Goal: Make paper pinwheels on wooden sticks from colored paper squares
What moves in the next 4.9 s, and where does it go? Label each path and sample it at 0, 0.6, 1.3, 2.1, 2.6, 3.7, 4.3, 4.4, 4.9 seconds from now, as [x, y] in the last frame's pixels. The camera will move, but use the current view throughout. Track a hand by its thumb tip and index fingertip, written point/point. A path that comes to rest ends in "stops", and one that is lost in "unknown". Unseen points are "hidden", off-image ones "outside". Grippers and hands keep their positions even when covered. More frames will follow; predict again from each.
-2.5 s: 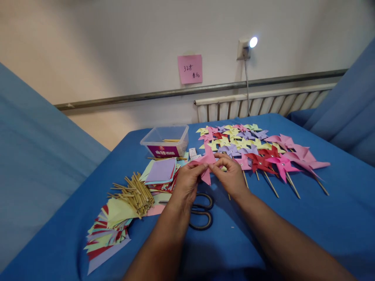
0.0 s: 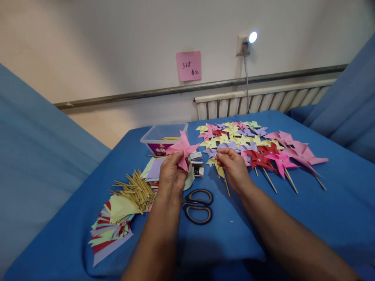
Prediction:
small metal pin: hidden hidden hidden hidden hidden hidden [203, 157] [205, 156] [211, 151]
left hand: [185, 151]/[181, 153] [191, 153]/[186, 156] [192, 153]/[187, 155] [192, 153]/[187, 155] [192, 153]/[187, 155] [192, 152]/[187, 155] [190, 152]/[185, 154] [190, 152]/[185, 154] [191, 153]/[189, 157]
right hand: [217, 153]/[218, 152] [202, 179]/[197, 176] [203, 173]/[201, 174] [202, 173]/[200, 172] [202, 171]/[200, 171] [203, 170]/[202, 169] [203, 159]/[204, 158] [206, 157]/[206, 156] [216, 150]/[215, 151]

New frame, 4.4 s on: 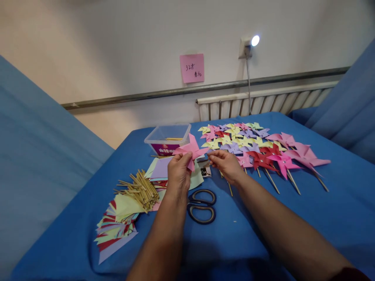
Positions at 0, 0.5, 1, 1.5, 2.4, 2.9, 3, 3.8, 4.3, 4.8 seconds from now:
pink paper pinwheel: [192, 151] [195, 152] [198, 153] [200, 152] [206, 154] [205, 154] [205, 153] [208, 155] stops
small metal pin: [209, 156] [215, 151] [218, 149] [217, 150] [208, 160] [207, 160] [207, 159] [211, 158] stops
left hand: [194, 153]/[189, 154] [195, 154]/[192, 158] [197, 155]/[196, 159] [197, 155]/[196, 158] [206, 160]/[206, 162] [204, 160]/[204, 159] [204, 159]/[204, 159] [210, 157]/[207, 161] stops
right hand: [209, 157]/[209, 156] [219, 150]/[219, 152] [220, 149]/[221, 151] [218, 150]/[219, 151] [209, 162]/[209, 163] [209, 162]/[207, 162] [208, 162]/[207, 162] [213, 159]/[213, 160] stops

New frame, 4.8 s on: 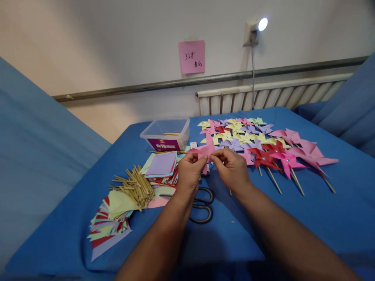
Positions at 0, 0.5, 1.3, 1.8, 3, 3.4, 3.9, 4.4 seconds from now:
right hand: [213, 157]/[212, 158] [213, 157]/[212, 158] [212, 156]/[213, 158] [210, 156]/[213, 145] [210, 156]/[211, 156] stops

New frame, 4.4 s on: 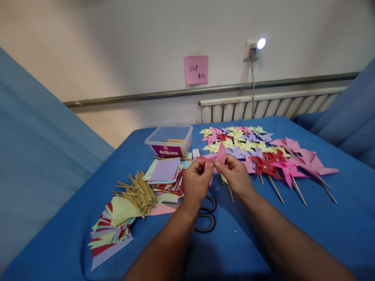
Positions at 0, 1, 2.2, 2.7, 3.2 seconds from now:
pink paper pinwheel: [214, 160] [213, 160] [199, 157] [210, 164] [212, 165]
left hand: [213, 164]/[210, 170] [213, 164]/[206, 163] [203, 159]/[204, 163] [215, 165]/[214, 164] [217, 166]/[216, 165]
right hand: [215, 163]/[214, 161] [213, 164]/[213, 162] [206, 177]/[200, 163] [216, 162]/[219, 157] [217, 162]/[216, 162]

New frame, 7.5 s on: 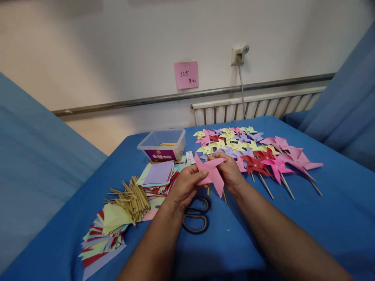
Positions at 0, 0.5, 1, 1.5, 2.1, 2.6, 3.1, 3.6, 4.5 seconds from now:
pink paper pinwheel: [210, 171] [183, 157] [194, 159] [196, 159] [197, 159] [196, 160] [197, 159] [199, 158] [205, 163]
wooden stick: [210, 176] [211, 170] [199, 184] [199, 183] [199, 184] [200, 183] stops
left hand: [210, 172]/[211, 171] [185, 158]/[182, 158] [196, 163]/[193, 167] [198, 163]/[191, 163] [199, 163]/[192, 163] [198, 163]/[192, 163] [199, 163]/[192, 164] [200, 163]/[195, 160] [203, 164]/[199, 158]
right hand: [210, 161]/[212, 161] [212, 156]/[212, 158] [197, 170]/[197, 173] [197, 169]/[199, 172] [197, 170]/[201, 172] [197, 170]/[202, 172] [197, 169]/[203, 173] [201, 165]/[205, 171] [201, 171]/[200, 170]

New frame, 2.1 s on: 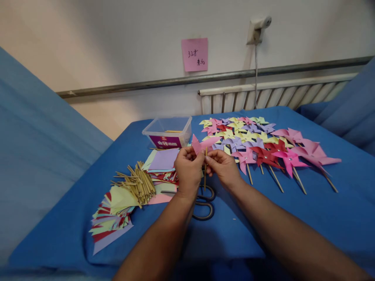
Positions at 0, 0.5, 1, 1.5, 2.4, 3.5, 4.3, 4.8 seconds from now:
pink paper pinwheel: [203, 146] [203, 146] [204, 146] [206, 145] [212, 150] [206, 148] [215, 158] [215, 155]
wooden stick: [206, 172] [207, 171] [208, 170] [211, 168] [209, 170] [197, 171] [206, 178] [205, 176]
left hand: [205, 150]/[198, 150] [205, 151]/[198, 150] [206, 151]/[198, 151] [207, 150]/[202, 147] [211, 150]/[206, 145] [208, 149]/[205, 149] [217, 156]/[215, 152] [216, 154]/[214, 152]
right hand: [204, 157]/[207, 159] [204, 157]/[208, 160] [204, 156]/[209, 161] [208, 153]/[211, 159] [208, 158]/[206, 158] [212, 152]/[212, 154] [219, 147]/[217, 149] [223, 141]/[218, 146]

